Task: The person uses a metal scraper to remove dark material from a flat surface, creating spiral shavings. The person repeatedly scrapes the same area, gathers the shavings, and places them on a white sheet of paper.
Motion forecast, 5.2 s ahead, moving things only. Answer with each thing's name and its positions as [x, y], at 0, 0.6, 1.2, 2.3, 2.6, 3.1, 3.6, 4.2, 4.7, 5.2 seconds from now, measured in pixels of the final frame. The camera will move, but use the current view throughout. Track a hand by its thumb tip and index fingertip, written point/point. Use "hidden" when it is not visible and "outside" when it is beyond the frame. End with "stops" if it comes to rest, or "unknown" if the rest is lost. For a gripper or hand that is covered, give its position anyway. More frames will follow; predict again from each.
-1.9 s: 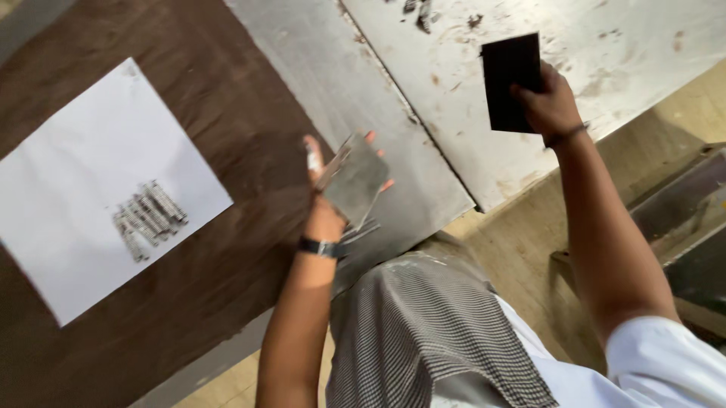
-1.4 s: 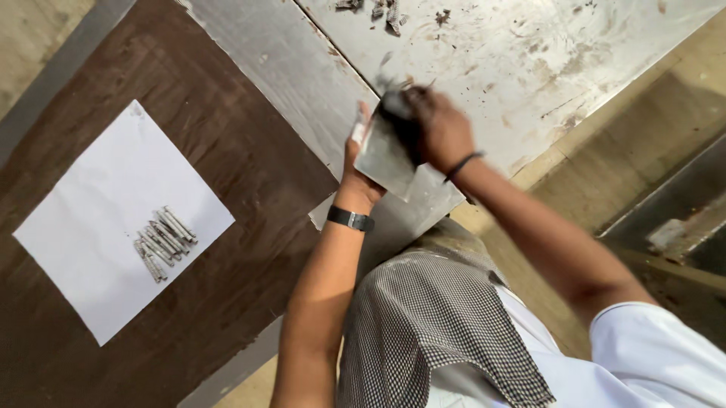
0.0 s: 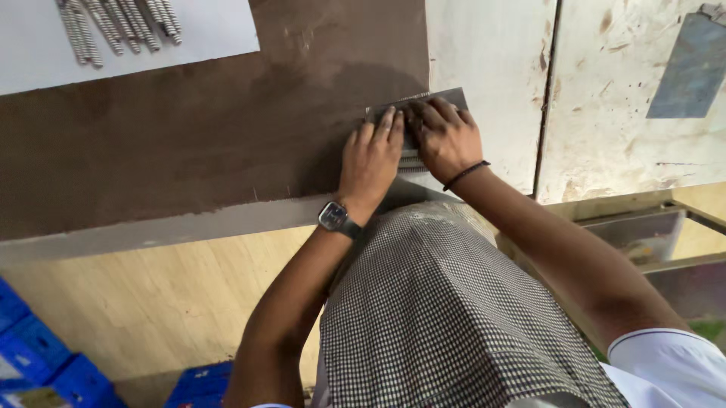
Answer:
steel scraper: [417, 116] [414, 101] [462, 98] [417, 70] [457, 79] [461, 102] [453, 60] [417, 55] [428, 59] [414, 45]
striped chocolate curl: hidden [395, 73] [405, 113] stops
striped chocolate curl: hidden hidden hidden [400, 44] [401, 46] [404, 61] hidden hidden hidden [400, 89]
striped chocolate curl: hidden hidden hidden hidden hidden hidden hidden [397, 35] [405, 13] [404, 42]
left hand: [394, 141]/[397, 114] [365, 114]/[383, 82] [399, 119]/[400, 92] [373, 55]/[386, 29] [386, 72]/[384, 40] [384, 62]/[387, 46] [437, 110]/[430, 65] [389, 81]/[394, 55] [395, 23]/[388, 5] [391, 65]/[396, 34]
right hand: [418, 127]/[412, 109] [423, 108]/[406, 85] [475, 103]/[462, 85] [419, 74]/[410, 62] [470, 84]/[455, 69] [465, 97]/[452, 89] [451, 66]/[438, 52] [414, 67]/[405, 46] [440, 64]/[418, 45] [417, 53]/[410, 38]

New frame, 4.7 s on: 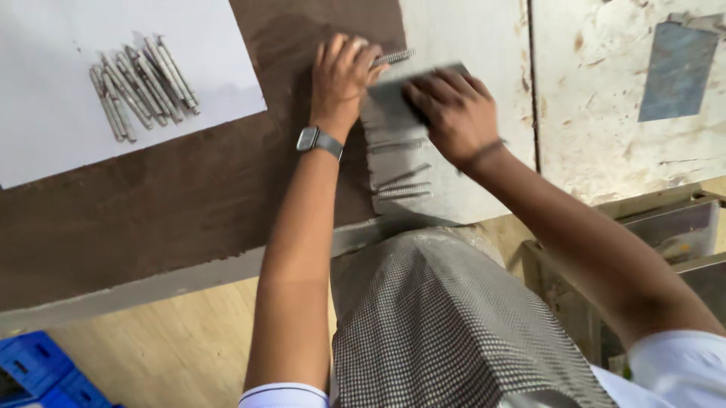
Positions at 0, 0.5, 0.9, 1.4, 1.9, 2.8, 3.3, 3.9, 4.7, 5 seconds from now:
steel scraper: [417, 96] [404, 84] [398, 64] [455, 63] [397, 56] [432, 30] [387, 21] [431, 45] [451, 30] [406, 6]
striped chocolate curl: [392, 58] [395, 80] [396, 99] stops
striped chocolate curl: hidden hidden [378, 43] [379, 55] hidden hidden [393, 84] stops
striped chocolate curl: hidden hidden hidden hidden [375, 34] [379, 48] [381, 56] stops
left hand: [384, 67]/[376, 53] [386, 104]/[386, 76] [366, 86]/[372, 59] [395, 87]/[393, 56] [376, 78]/[377, 55] [408, 81]/[398, 31] [367, 45]/[366, 20] [367, 15]/outside outside [387, 31]/outside
right hand: [429, 99]/[407, 85] [408, 90]/[400, 78] [404, 67]/[387, 51] [465, 65]/[448, 54] [400, 64]/[389, 46] [437, 27]/[428, 22] [387, 23]/[378, 10] [440, 34]/[422, 26] [461, 35]/[441, 19] [411, 13]/[398, 4]

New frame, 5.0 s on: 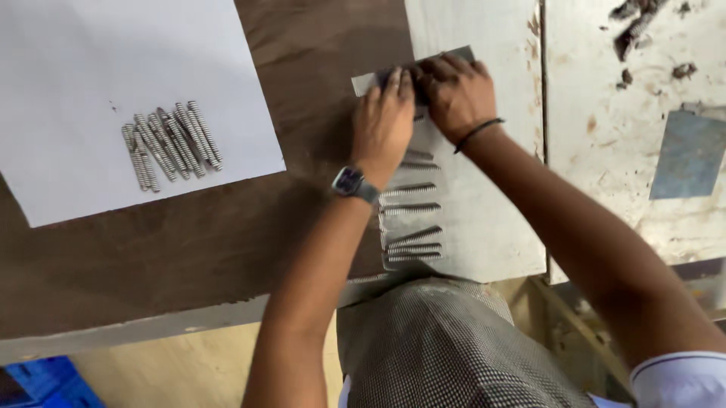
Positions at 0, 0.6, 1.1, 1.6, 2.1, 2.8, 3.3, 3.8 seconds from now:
steel scraper: [424, 77] [405, 86] [588, 110] [512, 126] [410, 79] [411, 64] [401, 59] [403, 28]
striped chocolate curl: hidden hidden hidden hidden [394, 60] [392, 31] [390, 58] [389, 84]
left hand: [404, 99]/[403, 68] [383, 101]/[386, 78] [353, 151]/[345, 132] [404, 172]/[390, 124] [388, 100]/[389, 76] [381, 39]/[374, 19] [381, 75]/[383, 50] [352, 29]/outside
right hand: [428, 82]/[416, 72] [406, 88]/[396, 75] [584, 111]/[631, 96] [531, 130]/[512, 120] [413, 86]/[404, 72] [415, 60]/[403, 49] [401, 62]/[395, 48] [412, 27]/[395, 14]

